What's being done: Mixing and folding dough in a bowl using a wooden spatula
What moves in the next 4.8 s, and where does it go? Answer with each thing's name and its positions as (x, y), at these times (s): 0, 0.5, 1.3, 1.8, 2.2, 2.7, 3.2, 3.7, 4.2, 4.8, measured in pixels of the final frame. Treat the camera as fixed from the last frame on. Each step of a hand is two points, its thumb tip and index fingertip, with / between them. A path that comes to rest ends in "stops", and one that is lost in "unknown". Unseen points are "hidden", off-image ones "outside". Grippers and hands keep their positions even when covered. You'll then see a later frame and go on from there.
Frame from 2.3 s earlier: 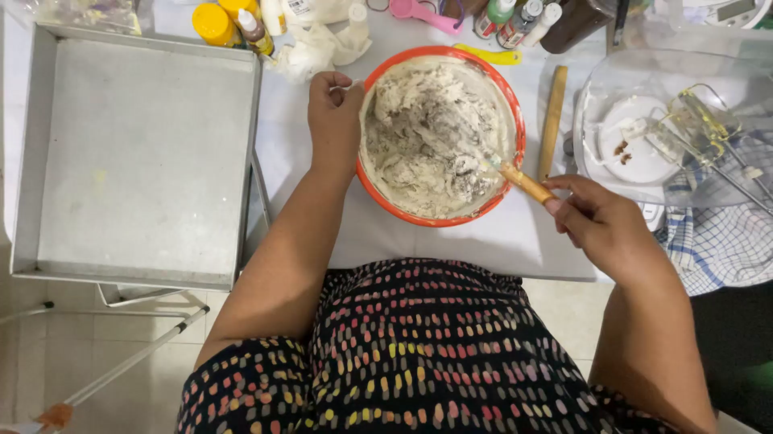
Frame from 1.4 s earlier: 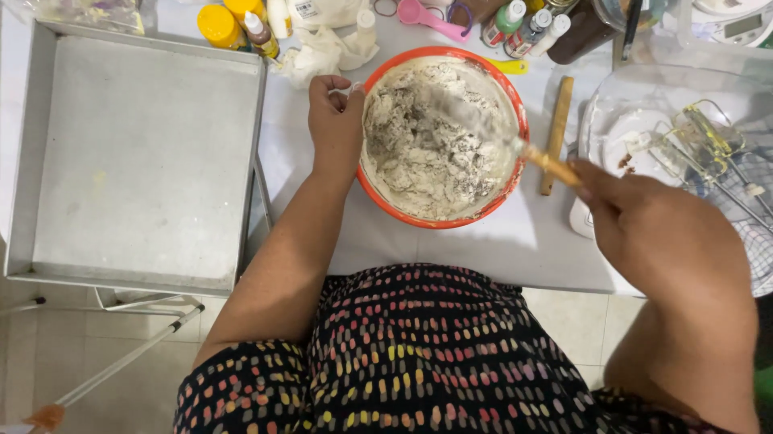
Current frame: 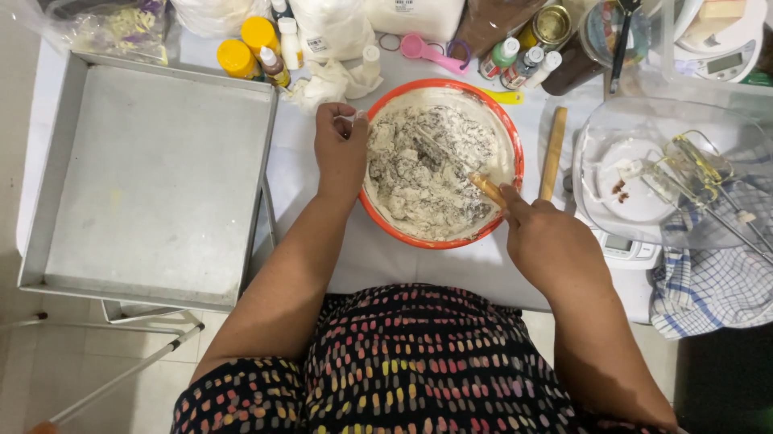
left hand: (360, 116)/(352, 114) (359, 117)/(350, 112) (359, 117)/(350, 112) (359, 117)/(352, 113) (360, 119)/(352, 114) (377, 91)/(376, 100) (376, 88)/(379, 104) (379, 92)/(379, 104) (375, 100)/(377, 101) (374, 103)/(378, 101)

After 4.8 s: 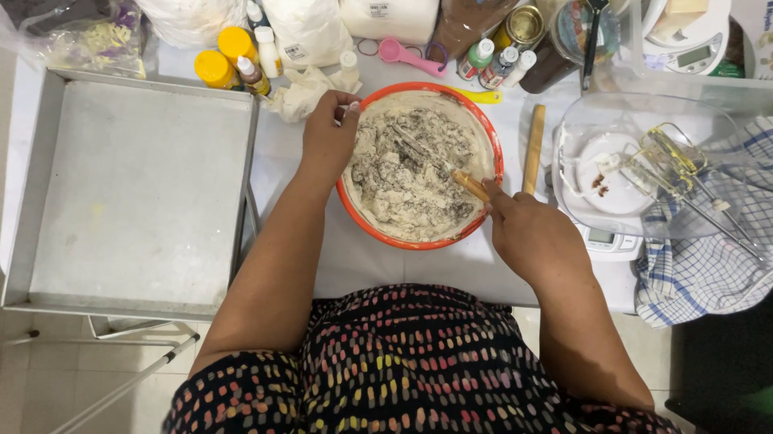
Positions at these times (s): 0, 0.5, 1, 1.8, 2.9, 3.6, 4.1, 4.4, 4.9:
wooden-handled spatula: (482, 193) (481, 191) (481, 193) (480, 190) (539, 179) (498, 125) (515, 80) (544, 89) (563, 128)
left hand: (353, 106)/(357, 104) (351, 109)/(348, 81) (352, 107)/(359, 75) (352, 109)/(366, 90) (353, 103)/(363, 100) stops
right hand: (496, 204)/(493, 194) (491, 210)/(489, 181) (500, 211)/(492, 191) (499, 209)/(490, 189) (550, 193)/(548, 165) (516, 138)/(480, 110) (508, 66)/(500, 82) (551, 95)/(538, 95) (572, 140)/(542, 117)

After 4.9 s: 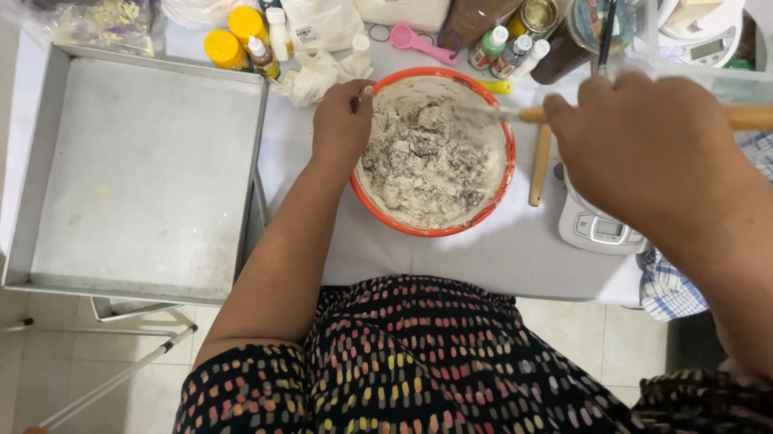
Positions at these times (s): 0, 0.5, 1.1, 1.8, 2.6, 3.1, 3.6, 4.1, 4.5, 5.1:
wooden-handled spatula: (586, 116) (567, 126) (572, 154) (519, 177) (481, 195) (518, 189) (549, 166) (534, 185) (544, 147) (559, 110)
left hand: (365, 92)/(376, 86) (366, 90)/(376, 90) (366, 91)/(376, 91) (366, 92)/(377, 90) (364, 94)/(374, 101) stops
right hand: (595, 128)/(565, 104) (594, 147)/(580, 137) (595, 167)/(570, 172) (536, 191)/(521, 182) (501, 215)/(494, 198) (529, 195)/(530, 192) (565, 172)/(557, 175) (553, 202)/(532, 192) (547, 150)/(547, 154) (601, 114)/(542, 96)

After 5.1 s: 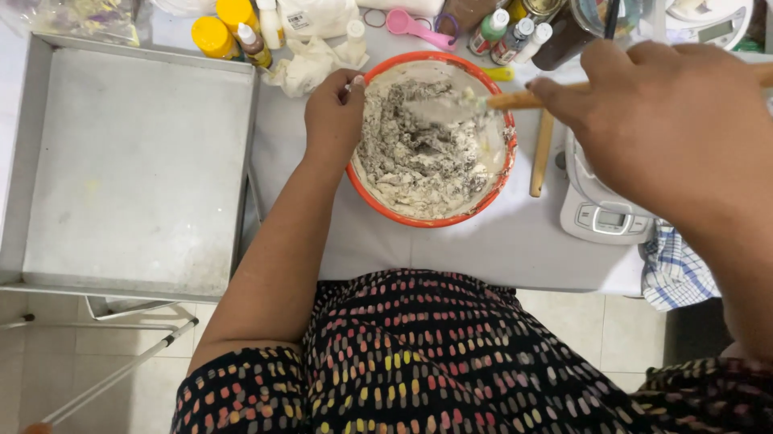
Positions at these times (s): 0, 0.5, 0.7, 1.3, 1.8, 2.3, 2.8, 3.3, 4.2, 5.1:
wooden-handled spatula: (562, 95) (590, 114) (580, 133) (543, 154) (499, 180) (499, 194) (503, 187) (545, 176) (576, 115) (536, 85)
left hand: (357, 81)/(369, 87) (356, 81)/(368, 87) (357, 80)/(368, 84) (359, 81)/(370, 85) (361, 81)/(370, 86) (366, 79)/(374, 90) (377, 71)/(384, 83) (369, 72)/(379, 87) (361, 48)/(387, 71) (370, 57)/(366, 98)
right hand: (606, 99)/(543, 81) (618, 115)/(606, 112) (608, 140)/(578, 128) (557, 168)/(546, 137) (507, 193)/(516, 179) (504, 210)/(513, 194) (514, 197)/(514, 191) (556, 180)/(558, 203) (595, 110)/(585, 98) (551, 82)/(537, 85)

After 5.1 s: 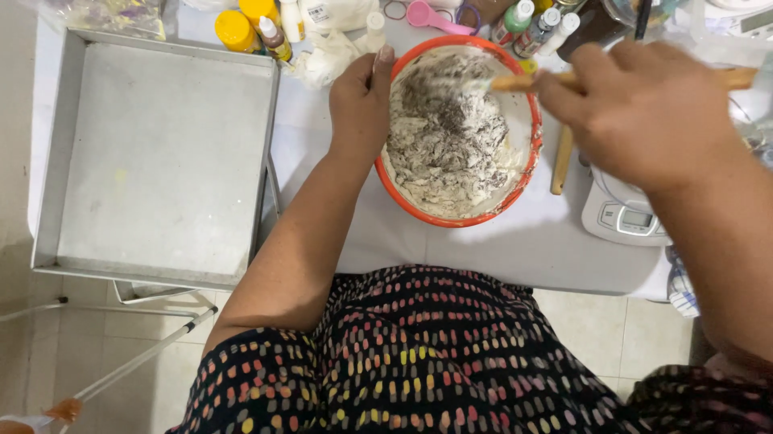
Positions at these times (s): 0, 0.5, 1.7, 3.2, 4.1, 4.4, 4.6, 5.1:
orange-rimmed mixing bowl of dough: (457, 130) (452, 132) (453, 130) (440, 126) (433, 114) (435, 112) (443, 122) (450, 118)
wooden-handled spatula: (557, 81) (588, 112) (611, 101) (649, 106) (627, 135) (572, 186) (595, 129) (600, 158)
left hand: (387, 52)/(382, 93) (380, 56)/(366, 99) (389, 59)/(391, 85) (376, 66)/(380, 75) (363, 67)/(366, 74) (362, 68)/(364, 77) (373, 68)/(376, 81) (381, 60)/(386, 66)
right hand: (572, 78)/(557, 81) (610, 102)/(593, 108) (638, 110)/(615, 96) (667, 117)/(674, 93) (638, 151)/(645, 126) (589, 203)/(590, 178) (613, 140)/(616, 118) (635, 185)/(570, 145)

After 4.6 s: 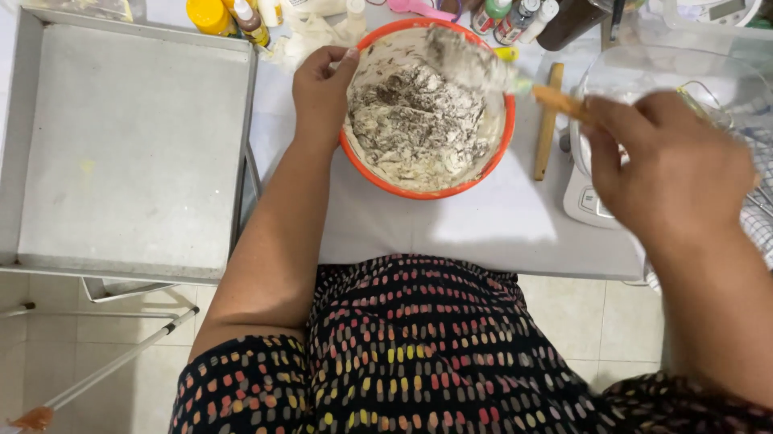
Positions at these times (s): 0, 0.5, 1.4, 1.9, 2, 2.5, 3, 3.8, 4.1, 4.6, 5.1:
orange-rimmed mixing bowl of dough: (426, 107) (433, 103) (444, 97) (449, 98) (450, 99) (448, 98) (450, 103) (435, 109) stops
wooden-handled spatula: (576, 110) (581, 139) (539, 178) (505, 176) (501, 174) (511, 161) (489, 171) (528, 163) (524, 140) (540, 165) (493, 152)
left hand: (354, 52)/(357, 65) (362, 42)/(367, 49) (385, 24)/(387, 16) (390, 24)/(393, 23) (390, 24)/(393, 23) (384, 29)/(386, 26) (387, 37)/(393, 34) (356, 59)/(359, 57) (355, 60)/(360, 58) (355, 60)/(361, 57) (343, 43)/(363, 64)
right hand: (593, 120)/(596, 99) (614, 165)/(551, 128) (549, 183)/(548, 174) (515, 183)/(520, 172) (509, 180)/(515, 167) (543, 177)/(525, 147) (495, 187)/(507, 173) (547, 174)/(536, 162) (537, 156)/(531, 122) (575, 180)/(535, 154) (507, 165)/(488, 138)

